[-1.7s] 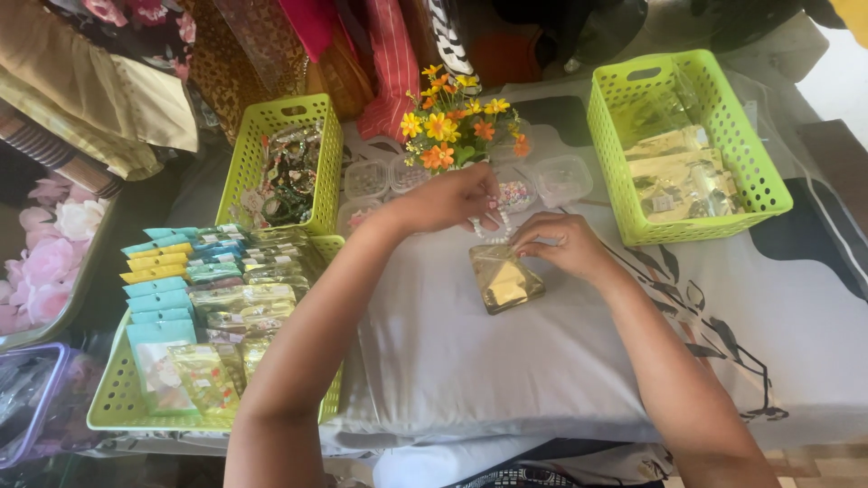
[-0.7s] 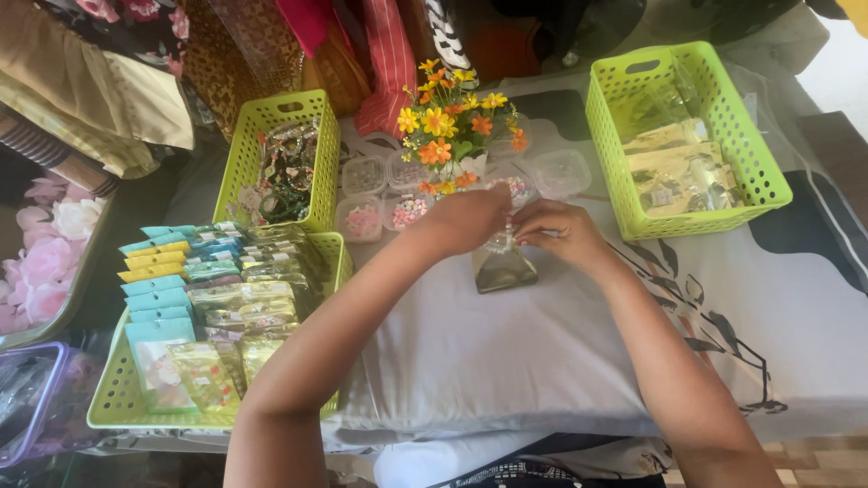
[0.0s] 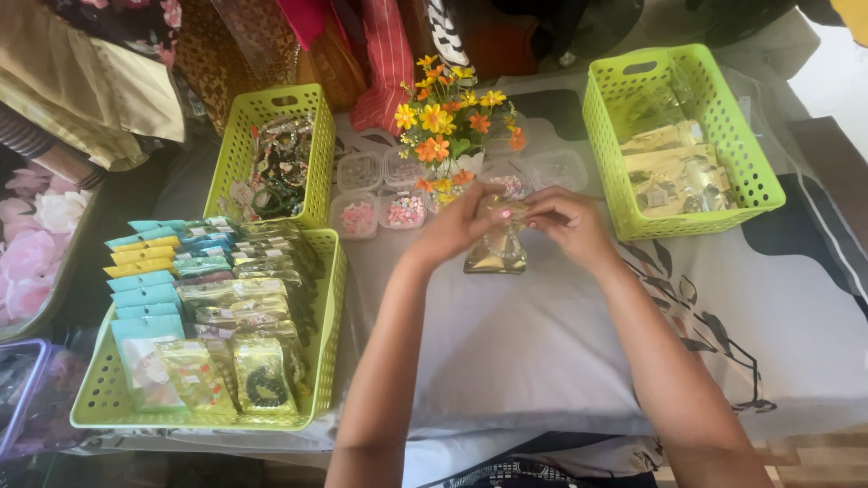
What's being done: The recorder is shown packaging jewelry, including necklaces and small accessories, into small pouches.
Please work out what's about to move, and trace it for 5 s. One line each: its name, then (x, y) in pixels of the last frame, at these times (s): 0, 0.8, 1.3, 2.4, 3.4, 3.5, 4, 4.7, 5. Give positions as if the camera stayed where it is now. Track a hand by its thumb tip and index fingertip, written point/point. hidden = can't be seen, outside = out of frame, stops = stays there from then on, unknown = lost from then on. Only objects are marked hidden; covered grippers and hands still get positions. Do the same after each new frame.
gold foil pouch with clear front: (496, 241) (498, 270) (504, 276) (504, 266) (333, 338) (246, 349) (150, 378) (141, 379) (141, 379)
white bead bracelet: (499, 245) (498, 271) (503, 275) (505, 268) (340, 338) (299, 347) (157, 379) stops
left hand: (511, 215)/(503, 191) (492, 232)/(508, 232) (500, 234)/(513, 232) (496, 237)/(497, 231) (321, 331)/(326, 315) (238, 342)/(242, 321) (114, 364)/(137, 345) (154, 360)/(114, 315) (420, 296)/(420, 270)
right hand: (530, 223)/(526, 215) (516, 263)/(512, 250) (515, 257)/(515, 250) (518, 234)/(516, 211) (520, 237)/(513, 230) (518, 237)/(509, 232) (514, 242)/(505, 239) stops

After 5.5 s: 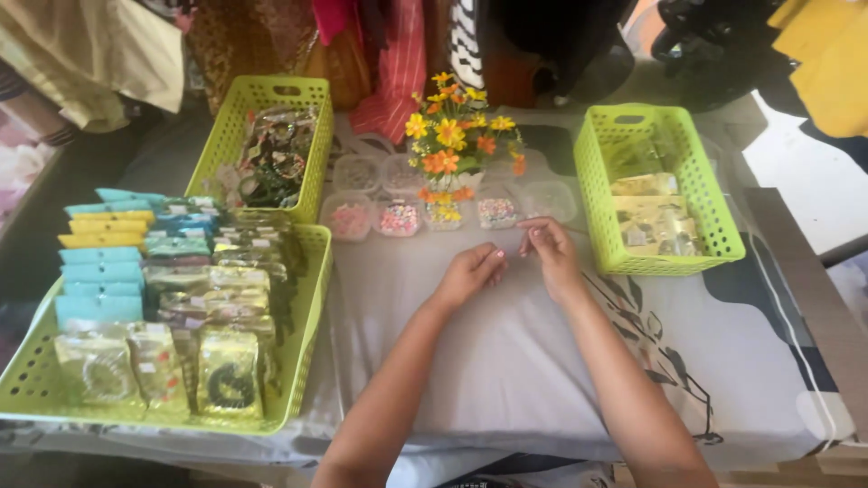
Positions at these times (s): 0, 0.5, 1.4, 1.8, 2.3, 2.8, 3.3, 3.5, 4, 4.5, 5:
gold foil pouch with clear front: hidden hidden (626, 145) (650, 95) (486, 284) (491, 292) (492, 295) (487, 290) (494, 292) stops
left hand: (499, 252)/(500, 267) (507, 269)/(505, 274) (507, 272)/(506, 275) (507, 271)/(506, 274) (457, 241)/(523, 256) (478, 251)/(521, 269) (477, 253)/(521, 276) (471, 249)/(515, 271) (473, 255)/(519, 272) (477, 256)/(516, 271) (446, 244)/(491, 245)
right hand: (534, 228)/(521, 226) (621, 120)/(621, 110) (635, 156)/(645, 140) (680, 104)/(691, 95) (502, 271)/(493, 239) (508, 271)/(512, 270) (510, 274)/(512, 277) (513, 264)/(512, 275) (507, 265)/(507, 266) (507, 266)/(506, 262) (524, 265)/(525, 258)

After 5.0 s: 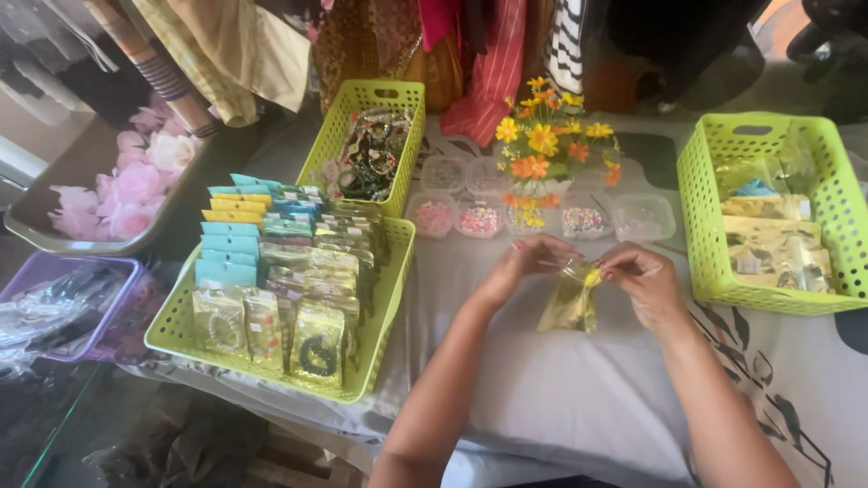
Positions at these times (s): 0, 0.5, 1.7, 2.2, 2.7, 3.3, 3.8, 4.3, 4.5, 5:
gold foil pouch with clear front: (571, 297) (569, 297) (566, 287) (568, 281) (569, 279) (571, 276) (573, 281) (567, 280) stops
left hand: (518, 244)/(567, 251) (413, 120)/(418, 119) (382, 140)/(380, 123) (387, 180)/(380, 171) (380, 126)/(372, 98) (369, 98)/(367, 106) (377, 123)/(371, 126) (383, 137)/(367, 115) (415, 161)/(415, 144) (423, 161)/(423, 143)

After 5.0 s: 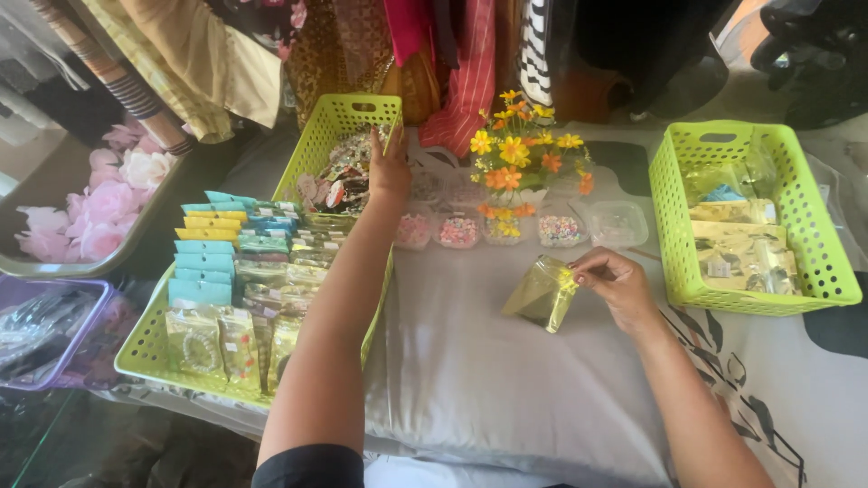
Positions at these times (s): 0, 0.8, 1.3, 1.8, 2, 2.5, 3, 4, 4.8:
gold foil pouch with clear front: (542, 293) (544, 299) (541, 298) (539, 304) (533, 299) (535, 301) (516, 280) (496, 272) (516, 309)
multicoloured bead bracelet: hidden hidden hidden hidden hidden hidden hidden (545, 296) (581, 265)
left hand: (402, 174)/(402, 157) (344, 151)/(338, 141) (378, 149)/(368, 145) (554, 256)/(545, 252) (555, 268)/(552, 267) (542, 284)/(537, 266) (504, 259)/(519, 255) (463, 260)/(513, 232) (491, 309)/(551, 282)
right hand: (576, 278)/(577, 273) (578, 286)/(581, 281) (577, 283)/(582, 277) (580, 294)/(583, 288) (572, 290)/(577, 283) (564, 286)/(565, 278) (564, 284)/(560, 274) (547, 302)/(546, 276) (604, 255)/(598, 245)

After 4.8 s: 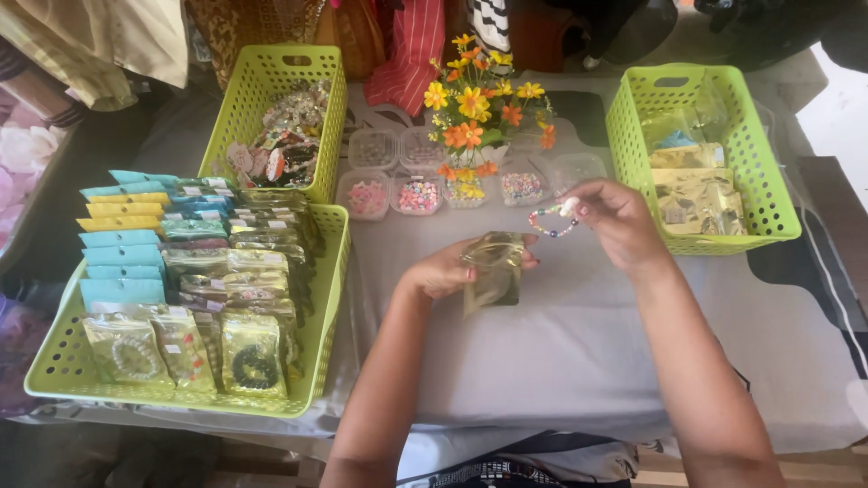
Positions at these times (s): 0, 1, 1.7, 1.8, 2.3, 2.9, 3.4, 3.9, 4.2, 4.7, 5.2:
gold foil pouch with clear front: (494, 271) (496, 280) (494, 281) (495, 281) (495, 269) (503, 224) (513, 230) (522, 236) (520, 226) (509, 218) (518, 223)
multicoloured bead bracelet: (553, 220) (501, 241) (493, 257) (493, 257) (498, 256) (510, 216) (519, 227) (530, 232) (529, 218) stops
left hand: (471, 275)/(525, 239) (481, 243)/(536, 252) (471, 211)/(527, 218) (470, 212)/(521, 211) (463, 207)/(528, 219) (497, 226)/(509, 216) (498, 229)/(511, 226) (506, 236)/(519, 232) (515, 242)/(525, 218) stops
right hand: (577, 207)/(570, 197) (503, 242)/(496, 229) (495, 239)/(488, 226) (501, 251)/(494, 226) (502, 250)/(493, 224) (536, 222)/(539, 212) (549, 225)/(543, 214) (573, 214)/(572, 208) (548, 203)/(546, 193) (550, 223)/(535, 215) (551, 239)/(535, 217)

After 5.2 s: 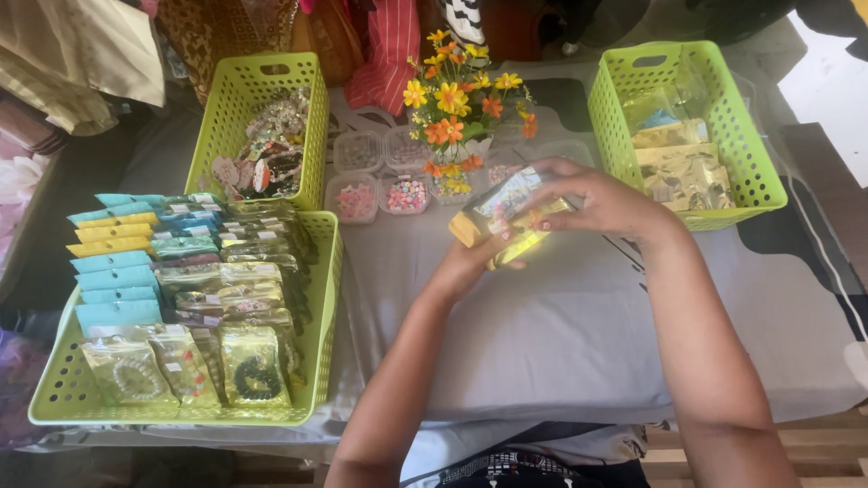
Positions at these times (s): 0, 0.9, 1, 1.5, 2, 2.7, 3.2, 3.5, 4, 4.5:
gold foil pouch with clear front: (507, 217) (505, 213) (505, 210) (497, 206) (524, 221) (498, 253) (506, 257) (510, 257) (367, 316) (249, 372)
multicoloured bead bracelet: (513, 210) (504, 210) (504, 210) (496, 207) (522, 224) (500, 259) (507, 261) (511, 259) (365, 315) (249, 377)
left hand: (508, 232)/(513, 209) (503, 228)/(500, 212) (503, 228)/(496, 209) (501, 224)/(481, 194) (509, 243)/(510, 223) (500, 233)/(500, 230) (500, 233)/(501, 227) (502, 232)/(498, 219) (336, 301)/(332, 290) (226, 361)/(222, 354)
right hand: (541, 229)/(524, 209) (539, 232)/(527, 204) (538, 229)/(529, 207) (528, 227)/(530, 222) (546, 204)/(554, 171) (518, 237)/(517, 216) (524, 234)/(522, 216) (538, 228)/(534, 211) (548, 210)/(543, 207) (542, 212)/(536, 212)

